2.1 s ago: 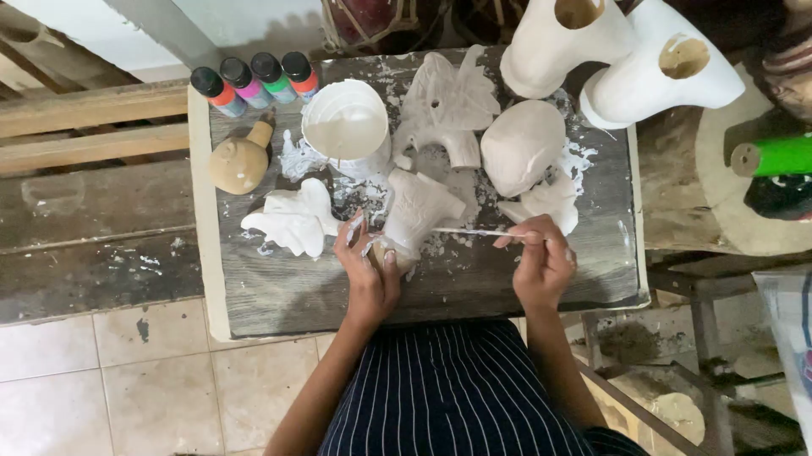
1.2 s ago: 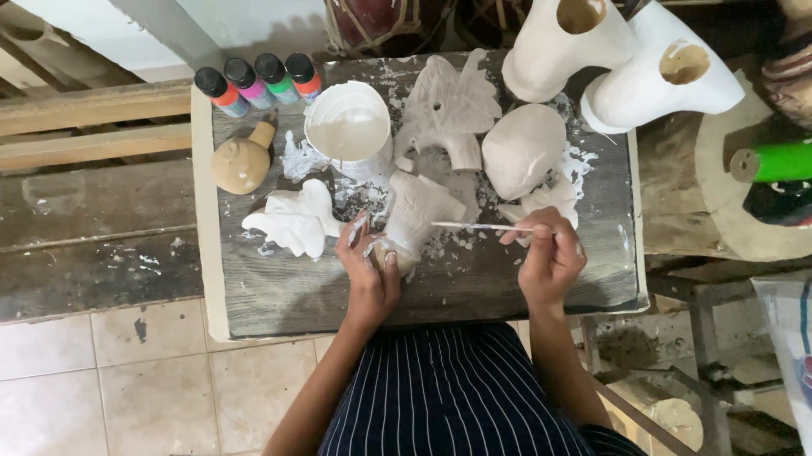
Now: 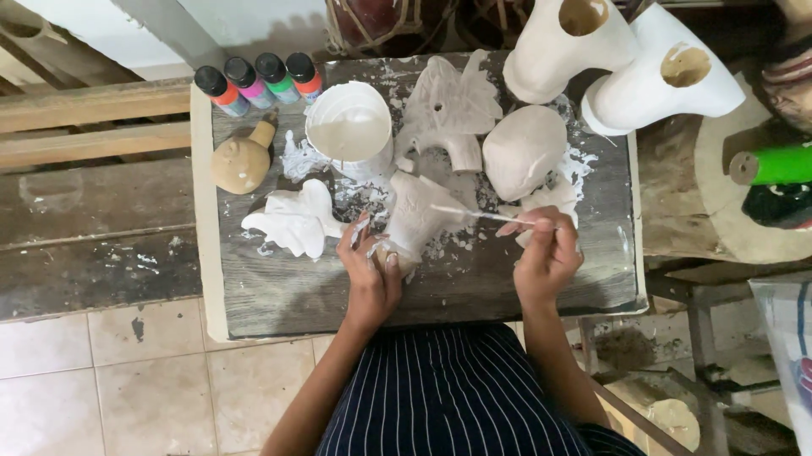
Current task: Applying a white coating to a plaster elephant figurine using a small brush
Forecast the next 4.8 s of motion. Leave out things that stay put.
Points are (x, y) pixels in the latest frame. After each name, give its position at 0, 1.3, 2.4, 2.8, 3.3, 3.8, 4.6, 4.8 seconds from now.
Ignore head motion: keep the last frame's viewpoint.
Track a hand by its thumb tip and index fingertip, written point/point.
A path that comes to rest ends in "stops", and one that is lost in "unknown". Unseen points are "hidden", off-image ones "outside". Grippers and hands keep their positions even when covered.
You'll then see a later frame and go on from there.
small thin paintbrush: (482, 215) (473, 236) (494, 223) (494, 222) (471, 232) (471, 231) (488, 204) (485, 216)
right hand: (546, 223)/(527, 225) (521, 223)/(503, 232) (541, 223)/(525, 233) (553, 223)/(532, 230) (521, 224)/(503, 234) (523, 229)/(504, 235) (545, 211)/(522, 216) (543, 217)/(519, 222)

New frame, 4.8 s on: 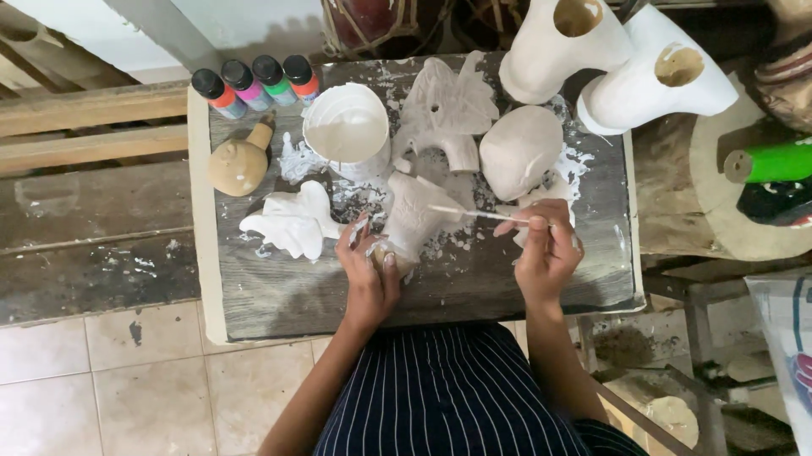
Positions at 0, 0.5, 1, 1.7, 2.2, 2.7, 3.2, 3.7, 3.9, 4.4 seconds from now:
small thin paintbrush: (482, 214) (469, 223) (381, 122) (375, 119) (483, 233) (474, 241) (475, 244) (488, 236) (476, 240) (493, 226)
left hand: (388, 255)/(381, 239) (388, 253)/(380, 238) (428, 271)/(384, 237) (410, 268)/(373, 242) (414, 263)/(373, 240) stops
right hand: (539, 214)/(516, 220) (528, 218)/(505, 222) (396, 117)/(389, 115) (393, 106)/(384, 106) (550, 240)/(527, 245) (527, 245)/(505, 245) (525, 255)/(504, 251) (540, 251)/(521, 248) (506, 246)/(493, 247) (553, 246)/(530, 243)

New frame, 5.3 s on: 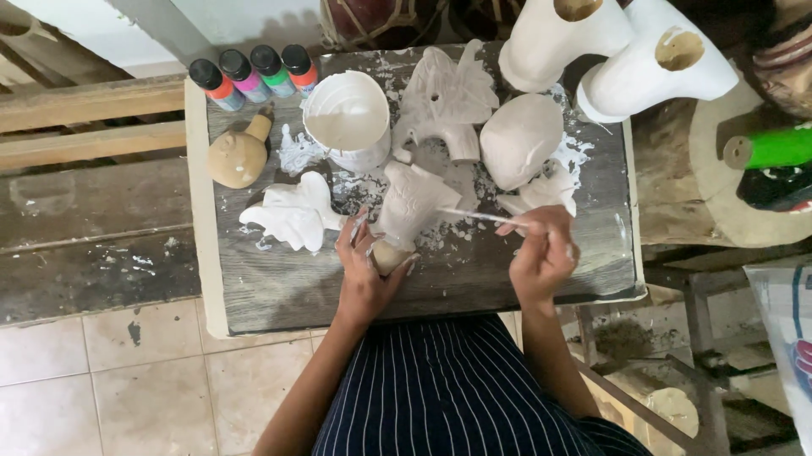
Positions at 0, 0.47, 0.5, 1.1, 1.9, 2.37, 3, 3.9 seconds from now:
small thin paintbrush: (487, 217) (504, 208) (498, 213) (497, 214) (475, 221) (509, 191) (502, 198) (485, 218)
right hand: (542, 222)/(521, 225) (564, 214)/(540, 219) (562, 215)/(537, 220) (552, 208)/(531, 218) (515, 210)/(497, 220) (565, 204)/(541, 211) (555, 200)/(531, 205) (532, 210)/(511, 223)

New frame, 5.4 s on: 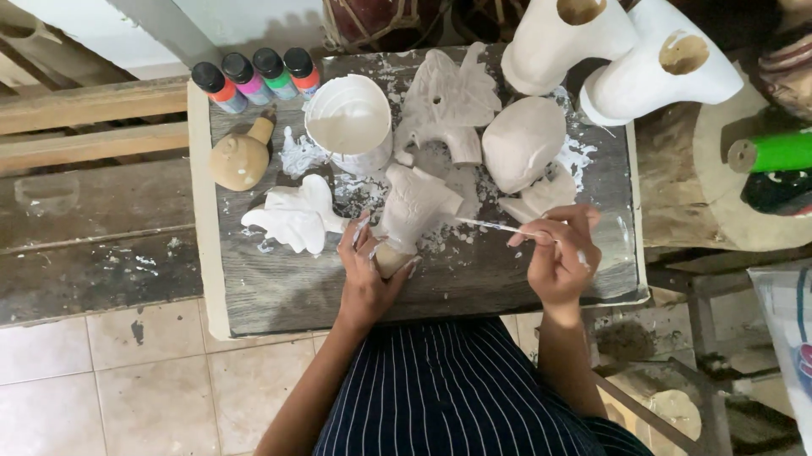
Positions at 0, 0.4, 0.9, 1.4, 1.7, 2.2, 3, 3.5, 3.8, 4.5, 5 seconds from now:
small thin paintbrush: (497, 227) (507, 218) (503, 227) (484, 220) (477, 215) (492, 181) (483, 171) (481, 172) (469, 171) (470, 178) (472, 182)
right hand: (538, 231)/(520, 233) (545, 225)/(526, 222) (546, 222)/(524, 230) (537, 216)/(516, 225) (537, 204)/(513, 214) (548, 186)/(524, 188) (537, 173)/(512, 178) (535, 170)/(511, 177) (518, 171)/(498, 179) (507, 171)/(491, 182) (508, 173)/(491, 186)

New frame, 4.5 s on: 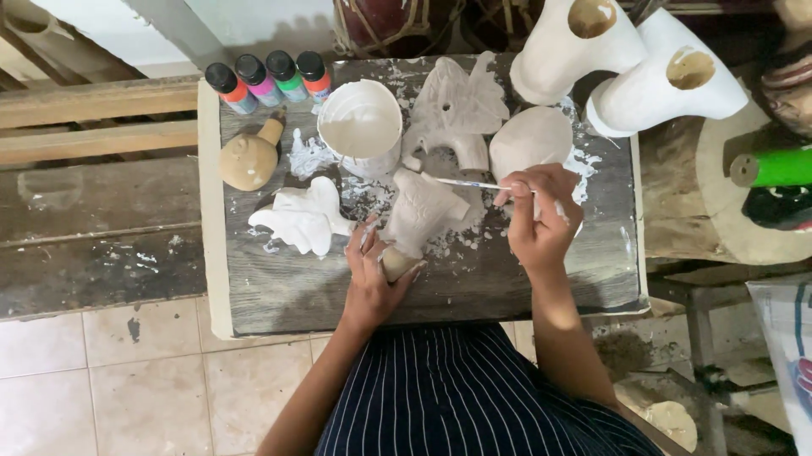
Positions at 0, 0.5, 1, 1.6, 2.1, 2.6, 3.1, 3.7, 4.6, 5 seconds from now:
small thin paintbrush: (480, 185) (481, 188) (489, 191) (502, 198) (415, 135) hidden hidden hidden hidden (364, 168)
carved torso figurine with white coating: (420, 214) (419, 214) (421, 216) (419, 215) (419, 217) (419, 218) (418, 222) (476, 230) (705, 195) (716, 184)
left hand: (425, 260)/(390, 243) (426, 262)/(391, 243) (424, 262)/(389, 244) (425, 260)/(390, 242) (428, 265)/(388, 246) (421, 270)/(376, 239) (422, 280)/(370, 247) (450, 288)/(413, 273) (628, 238)/(634, 193) (647, 219)/(656, 156)
right hand: (516, 179)/(499, 189) (518, 181)/(500, 193) (530, 182)/(512, 193) (547, 189)/(527, 201) (452, 146)/(451, 115) (473, 182)/(464, 163) (445, 171)/(430, 169) (537, 187)/(510, 168) outside outside/(799, 172)

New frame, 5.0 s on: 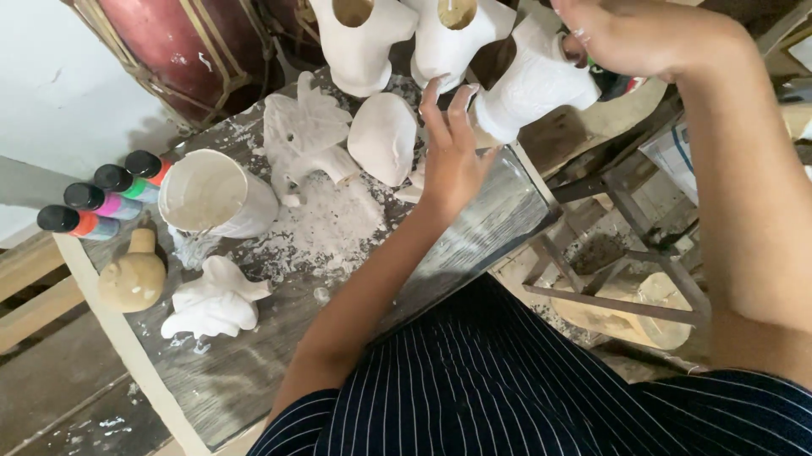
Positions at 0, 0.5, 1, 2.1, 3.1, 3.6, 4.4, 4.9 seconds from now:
carved torso figurine with white coating: (533, 86) (519, 94) (516, 111) (490, 130) stops
left hand: (502, 142)/(466, 89) (498, 155)/(476, 91) (492, 162)/(480, 95) (432, 149)/(408, 124) (301, 199)/(277, 183) (348, 270)/(332, 264) (340, 278)/(330, 278) (320, 260)/(327, 245)
right hand: outside/(568, 47) (502, 6)/outside (486, 26)/outside (467, 73)/(464, 22) (443, 158)/(423, 117) (365, 248)/(353, 236) (336, 243)/(321, 229) (350, 205)/(232, 113)

